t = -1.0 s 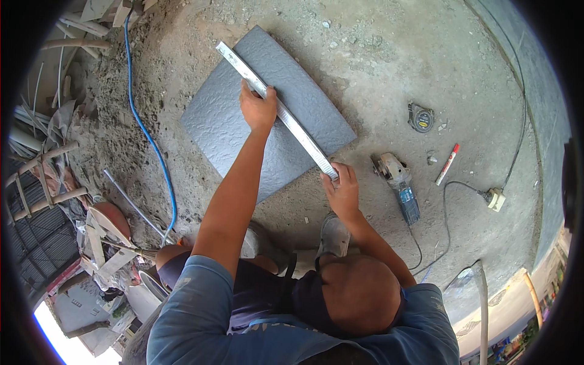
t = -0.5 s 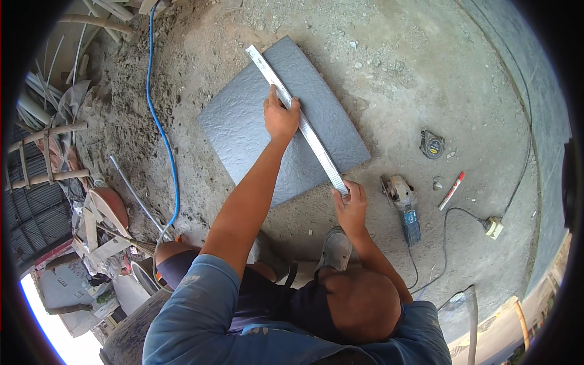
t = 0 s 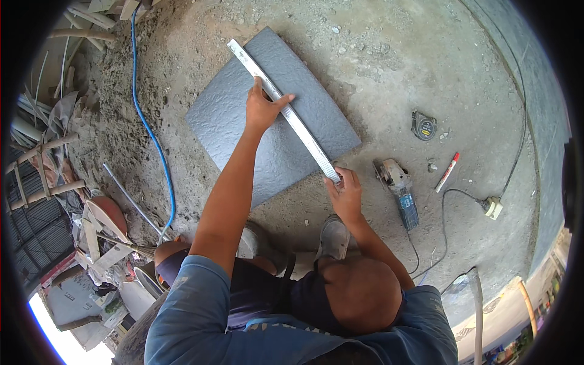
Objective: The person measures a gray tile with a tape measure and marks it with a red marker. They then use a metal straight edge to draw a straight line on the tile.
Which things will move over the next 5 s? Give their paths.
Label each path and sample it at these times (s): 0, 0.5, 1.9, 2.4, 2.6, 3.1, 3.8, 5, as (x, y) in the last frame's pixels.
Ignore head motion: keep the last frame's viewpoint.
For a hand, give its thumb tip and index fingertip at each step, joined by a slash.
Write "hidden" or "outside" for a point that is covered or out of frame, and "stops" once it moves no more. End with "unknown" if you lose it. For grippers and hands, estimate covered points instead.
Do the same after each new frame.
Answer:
left hand: (290, 99)/(254, 79) (291, 115)/(253, 78) (292, 117)/(260, 76) unknown
right hand: (326, 180)/(336, 168) (327, 179)/(337, 170) (329, 179)/(337, 169) (331, 179)/(337, 168) (331, 179)/(338, 168) (331, 180)/(338, 169) (329, 167)/(332, 160) (339, 180)/(342, 173)

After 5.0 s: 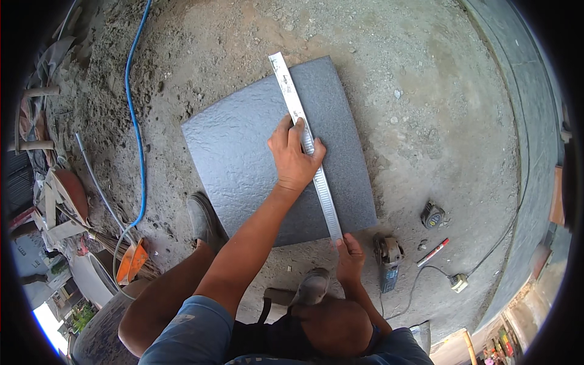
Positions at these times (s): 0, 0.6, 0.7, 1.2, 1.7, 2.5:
metal straight edge: (311, 151) (315, 163) stops
left hand: (315, 142)/(301, 121) (323, 165)/(301, 117) (319, 169)/(299, 117) (313, 168)/(298, 114) (313, 171)/(299, 117) (307, 161)/(297, 111)
right hand: (338, 242)/(341, 234) (337, 238)/(339, 229) (337, 237)/(339, 229) (337, 235)/(338, 226) (338, 235)/(340, 227) (362, 272)/(382, 265)

